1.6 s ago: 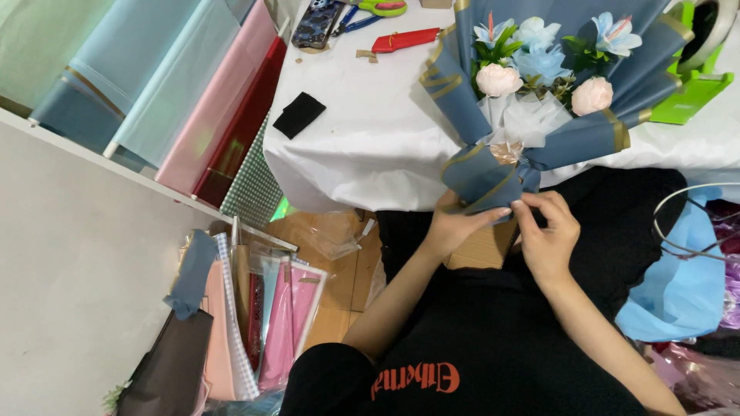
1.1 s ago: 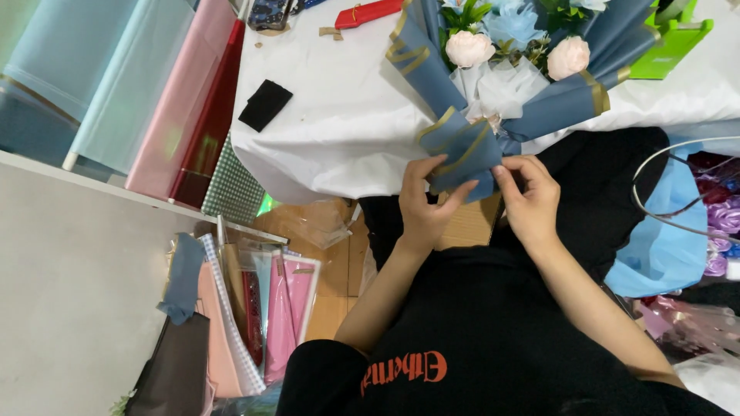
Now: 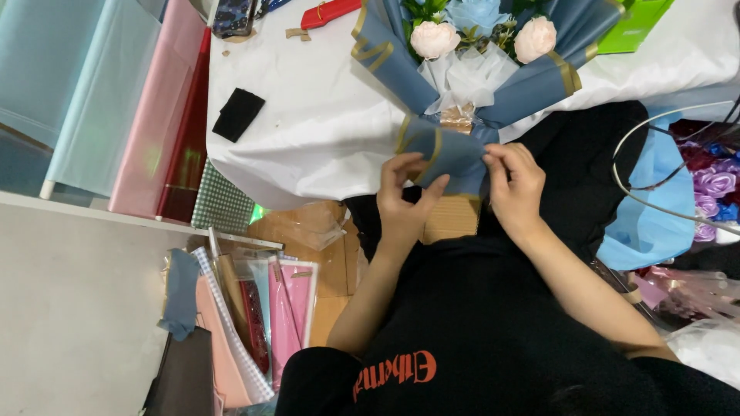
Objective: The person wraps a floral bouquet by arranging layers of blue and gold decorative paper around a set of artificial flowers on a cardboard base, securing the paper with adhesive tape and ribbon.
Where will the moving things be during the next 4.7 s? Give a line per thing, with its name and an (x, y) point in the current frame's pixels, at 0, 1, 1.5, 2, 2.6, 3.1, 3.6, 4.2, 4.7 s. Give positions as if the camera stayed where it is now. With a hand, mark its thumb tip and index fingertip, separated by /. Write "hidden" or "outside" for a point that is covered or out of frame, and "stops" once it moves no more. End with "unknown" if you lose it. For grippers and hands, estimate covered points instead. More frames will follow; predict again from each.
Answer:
flower bouquet in blue wrap on cardboard base: (472, 65) (474, 64) (476, 61) (478, 59) (479, 55) stops
folded blue paper with gold trim: (444, 158) (422, 110) (423, 100) (426, 97) (432, 94) (431, 91) (427, 87) stops
left hand: (447, 177)/(417, 154) (417, 125)/(404, 122) (412, 122)/(413, 121) (413, 120)/(397, 120) (415, 114)/(404, 114) (417, 110)/(410, 113) (428, 130)/(417, 111) (445, 139)/(426, 117) (453, 140)/(437, 114)
right hand: (486, 150)/(483, 151) (451, 113)/(460, 112) (457, 110)/(461, 115) (458, 110)/(466, 109) (456, 100)/(460, 109) (447, 107)/(453, 113) (446, 108)/(451, 112) (449, 102)/(450, 108) (450, 125)/(447, 102)

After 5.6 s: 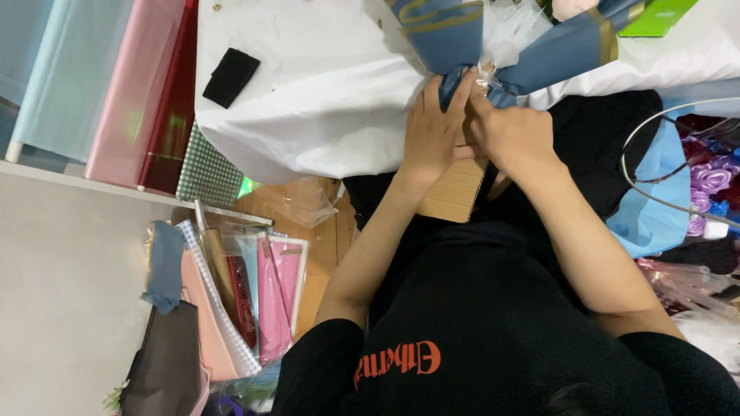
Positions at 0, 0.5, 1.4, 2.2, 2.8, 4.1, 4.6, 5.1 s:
flower bouquet in blue wrap on cardboard base: (511, 21) (510, 15) (518, 60) (519, 63) (529, 63) (521, 58) (522, 47) (521, 50)
folded blue paper with gold trim: (447, 46) (452, 39) (446, 79) (447, 67) (440, 76) (449, 73) stops
left hand: (482, 156)/(470, 75) (501, 155)/(475, 65) (503, 137)/(468, 94) (502, 139)/(466, 98) (501, 141)/(466, 98) (459, 139)/(464, 95) (427, 95)/(413, 88) (430, 96)/(430, 89)
right hand: (481, 118)/(471, 78) (478, 172)/(503, 140) (448, 210)/(464, 198) (447, 7)/(469, 26) (411, 49)/(436, 40) (480, 145)/(470, 106) (470, 137)/(472, 99) (473, 139)/(473, 104)

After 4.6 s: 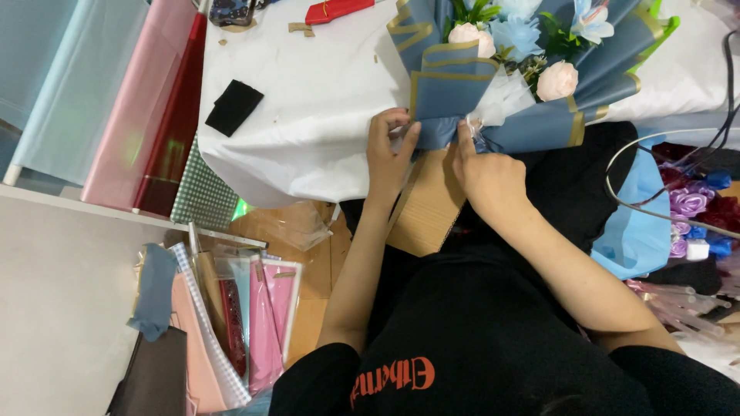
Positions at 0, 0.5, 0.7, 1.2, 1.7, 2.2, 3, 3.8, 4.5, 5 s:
flower bouquet in blue wrap on cardboard base: (506, 81) (506, 83) (503, 79) (502, 80) (502, 81) (502, 82) (505, 78) (483, 84) (477, 81) (473, 81)
folded blue paper with gold trim: (449, 99) (444, 101) (436, 103) (433, 105) (438, 105) (439, 104) (439, 101) (420, 106) stops
left hand: (420, 123)/(407, 117) (422, 124)/(422, 117) (422, 117)/(423, 115) (422, 119)/(414, 115) (427, 125)/(415, 127) (438, 132)/(429, 125) (479, 160)/(460, 122) (490, 160)/(447, 127) (480, 162)/(443, 129) (483, 164)/(443, 126)
right hand: (461, 162)/(462, 127) (464, 164)/(463, 131) (466, 163)/(463, 129) (465, 166)/(463, 131) (465, 167)/(464, 131) (466, 168)/(463, 130) (483, 182)/(483, 153) (442, 224)/(450, 194) (402, 79)/(404, 61) (414, 47)/(413, 51)

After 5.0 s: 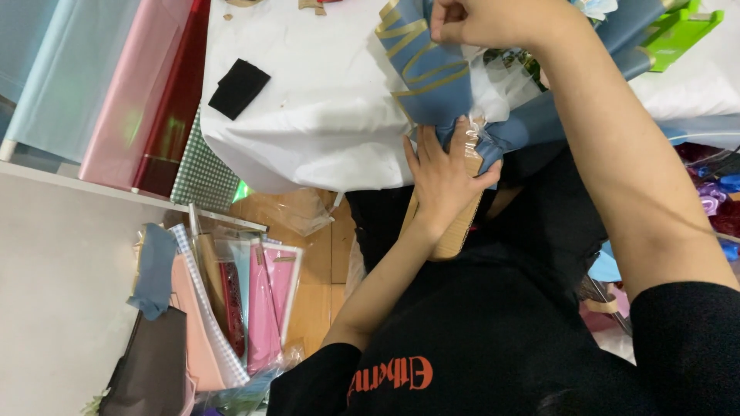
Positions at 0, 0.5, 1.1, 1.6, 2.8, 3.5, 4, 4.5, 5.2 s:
folded blue paper with gold trim: (437, 92) (434, 97) (432, 107) (432, 107) (440, 87) (442, 86) (444, 88) (439, 86) (432, 104)
right hand: (436, 32)/(435, 37) (403, 54)/(426, 45) (406, 98)/(416, 70) (406, 97)/(425, 62) (435, 39)/(442, 46) unknown

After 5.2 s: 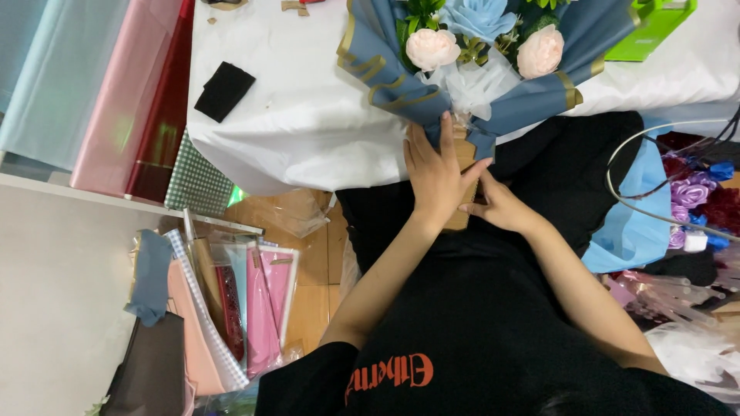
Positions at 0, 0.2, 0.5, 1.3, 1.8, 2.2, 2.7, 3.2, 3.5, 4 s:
flower bouquet in blue wrap on cardboard base: (476, 76) (475, 74) (475, 70) (480, 68) (477, 70) (485, 52) outside outside outside outside
folded blue paper with gold trim: (414, 99) (412, 98) (411, 96) (410, 98) (411, 95) (417, 79) outside (298, 27) stops
left hand: (494, 160)/(443, 112) (490, 158)/(442, 113) (490, 159)/(439, 116) (488, 159)/(441, 114) (481, 155)/(440, 112) (450, 136)/(443, 106) (346, 29)/(334, 9) (435, 16)/(434, 1) (470, 18)/(471, 7) (479, 37)/(477, 39)
right hand: (460, 210)/(466, 156) (462, 216)/(474, 179) (470, 117)/(470, 116) (421, 36)/(422, 41) (472, 141)/(471, 130) (453, 179)/(474, 150) (494, 98)/(495, 105) (494, 12)/outside (486, 19)/(487, 16) (489, 16)/(485, 9)

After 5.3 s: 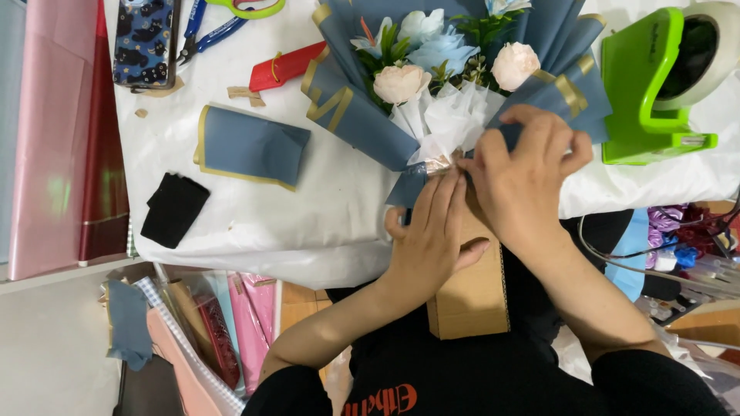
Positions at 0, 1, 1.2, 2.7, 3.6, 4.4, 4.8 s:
flower bouquet in blue wrap on cardboard base: (449, 111) (457, 108) (487, 155) (470, 155) (478, 151) (466, 201) (478, 160)
left hand: (489, 234)/(462, 184) (487, 240)/(484, 176) (483, 261)/(494, 214) (482, 266)/(486, 221) (479, 268)/(488, 221) (472, 277)/(463, 256) (466, 255)/(424, 210)
right hand: (473, 152)/(493, 164) (481, 208)/(489, 178) (563, 216)/(551, 217) (620, 175)/(617, 181) (594, 158)/(603, 163) (473, 245)/(490, 216) (487, 237)/(516, 198)

